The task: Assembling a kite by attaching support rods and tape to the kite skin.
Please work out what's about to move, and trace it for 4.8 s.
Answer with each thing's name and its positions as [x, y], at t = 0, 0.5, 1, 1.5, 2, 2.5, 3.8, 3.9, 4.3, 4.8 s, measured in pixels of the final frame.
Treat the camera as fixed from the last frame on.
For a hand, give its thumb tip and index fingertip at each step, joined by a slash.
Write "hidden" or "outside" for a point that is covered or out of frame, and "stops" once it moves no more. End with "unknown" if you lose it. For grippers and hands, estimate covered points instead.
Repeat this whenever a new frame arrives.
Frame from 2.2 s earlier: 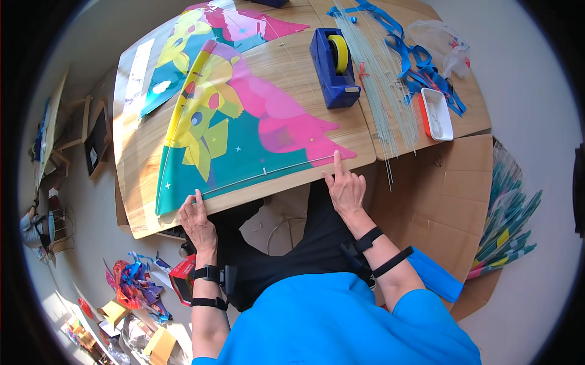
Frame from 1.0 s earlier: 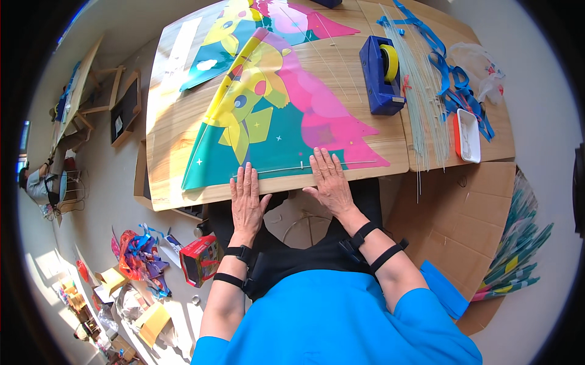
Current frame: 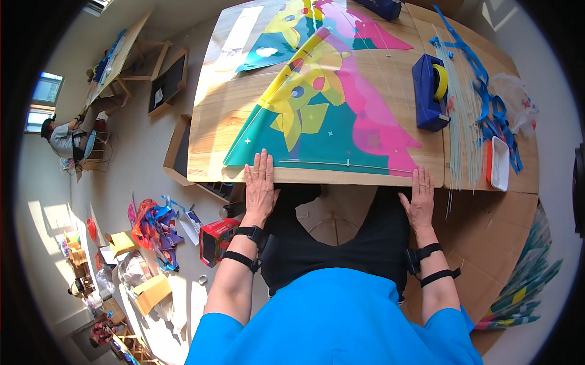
piece of clear tape: hidden hidden hidden hidden hidden [446, 101] [363, 151] [359, 151] stops
left hand: [275, 191]/[270, 155] [270, 188]/[273, 153] [269, 193]/[271, 154] [264, 184]/[271, 148] [345, 202]/[355, 170] [366, 194]/[373, 162] [349, 191]/[350, 166] [348, 190]/[350, 167] [343, 190]/[350, 169] [342, 190]/[349, 171]
right hand: [403, 193]/[419, 167] [368, 191]/[385, 161] [404, 196]/[425, 176] [402, 186]/[424, 163] [442, 106]/[445, 116] [446, 102]/[452, 112] [365, 154]/[365, 156] [361, 154]/[362, 157] stops

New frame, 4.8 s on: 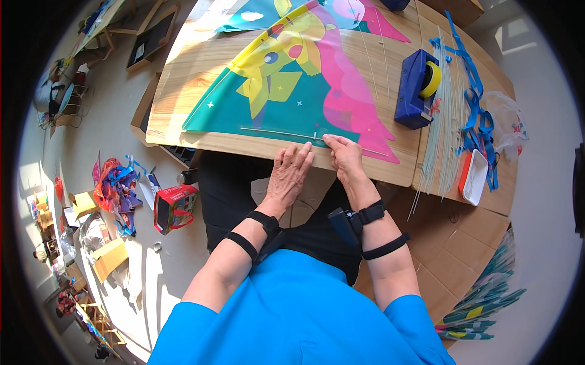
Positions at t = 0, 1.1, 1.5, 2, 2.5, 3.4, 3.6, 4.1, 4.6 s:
left hand: [300, 171]/[311, 152] [300, 170]/[315, 146] [303, 169]/[317, 144] [304, 169]/[317, 143] [304, 170]/[317, 143] [302, 172]/[316, 146] [302, 172]/[316, 150] [363, 165]/[384, 154] [391, 138]/[404, 128]
right hand: [325, 135]/[325, 139] [323, 135]/[324, 138] [323, 135]/[324, 138] [341, 121]/[345, 124] [322, 128]/[327, 130] [321, 125]/[335, 125] [328, 115]/[337, 120] [427, 113]/[426, 117] [417, 114]/[416, 121]

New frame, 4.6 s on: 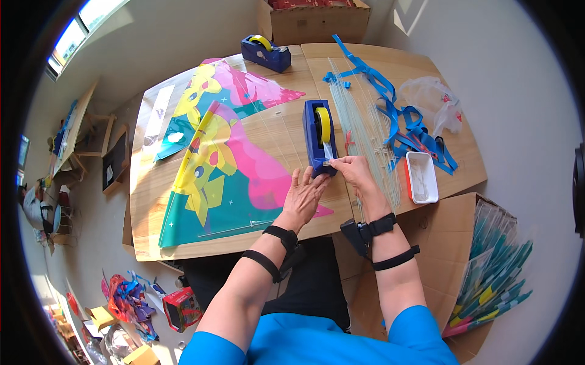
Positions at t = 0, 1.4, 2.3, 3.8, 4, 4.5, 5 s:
piece of clear tape: [328, 155] [333, 166] [252, 217] [252, 221] [254, 220] [255, 219] hidden
left hand: [319, 192]/[328, 177] [310, 240]/[315, 232] [248, 249]/[248, 230] [251, 247]/[250, 226] [251, 247]/[250, 226] [251, 248]/[251, 227] [263, 250]/[255, 225]
right hand: [331, 160]/[334, 165] [337, 172]/[341, 173] [254, 220]/[256, 221] [264, 195]/[267, 191] [256, 216]/[265, 208] [257, 214]/[265, 209] [282, 230]/[285, 208]

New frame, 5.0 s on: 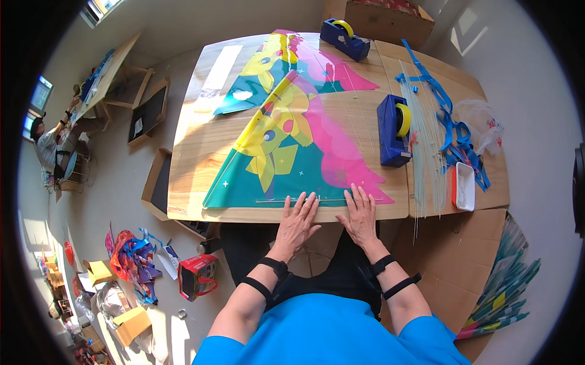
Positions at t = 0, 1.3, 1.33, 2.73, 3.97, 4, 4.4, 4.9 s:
pink and teal cartoon kite skin: [298, 153] [309, 90] [305, 94] [277, 139] [301, 150] [302, 150] stops
thin white support rod: [359, 109] [359, 109] [359, 109] [359, 109] [359, 109] [359, 109] [357, 101] [373, 84]
left hand: [318, 226]/[317, 199] [263, 142]/[260, 134] [262, 145]/[260, 137] [244, 172]/[256, 168] [283, 213]/[278, 188] [283, 214]/[277, 188] [280, 222]/[272, 193] [281, 223]/[273, 193]
right hand: [342, 209]/[350, 188] [360, 167]/[389, 145] [357, 172]/[382, 150] [290, 204]/[287, 195] [348, 192]/[358, 173] [340, 195]/[348, 176] [368, 127]/[368, 130] [380, 107]/[382, 107]

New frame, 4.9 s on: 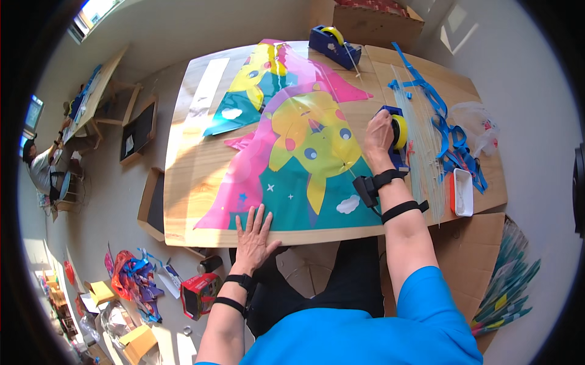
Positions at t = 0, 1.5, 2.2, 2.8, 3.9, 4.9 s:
thin white support rod: [367, 96] [271, 236] [269, 235] [266, 227] [269, 228] [271, 228]
left hand: [281, 243]/[270, 214] [268, 233]/[265, 223] [268, 232]/[267, 216] [269, 228]/[268, 219] [266, 228]/[269, 213] [272, 225]/[271, 217]
right hand: [376, 119]/[377, 120] [324, 222]/[324, 221] [304, 226]/[305, 221] [285, 219]/[286, 219] stops

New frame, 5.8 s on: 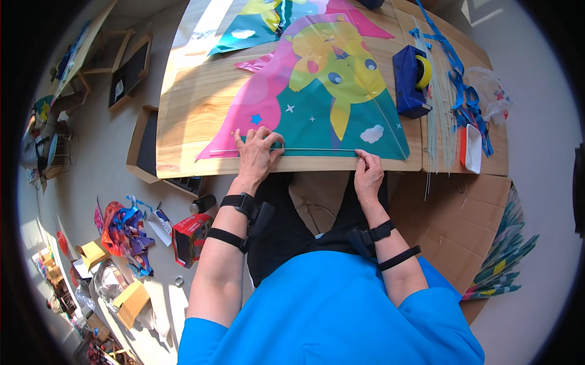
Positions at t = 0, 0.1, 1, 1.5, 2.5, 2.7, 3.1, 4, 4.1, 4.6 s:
right hand: [361, 158]/[358, 152] [361, 158]/[357, 152] [363, 158]/[361, 151] [295, 155]/[294, 149] [296, 147]/[296, 146] stops

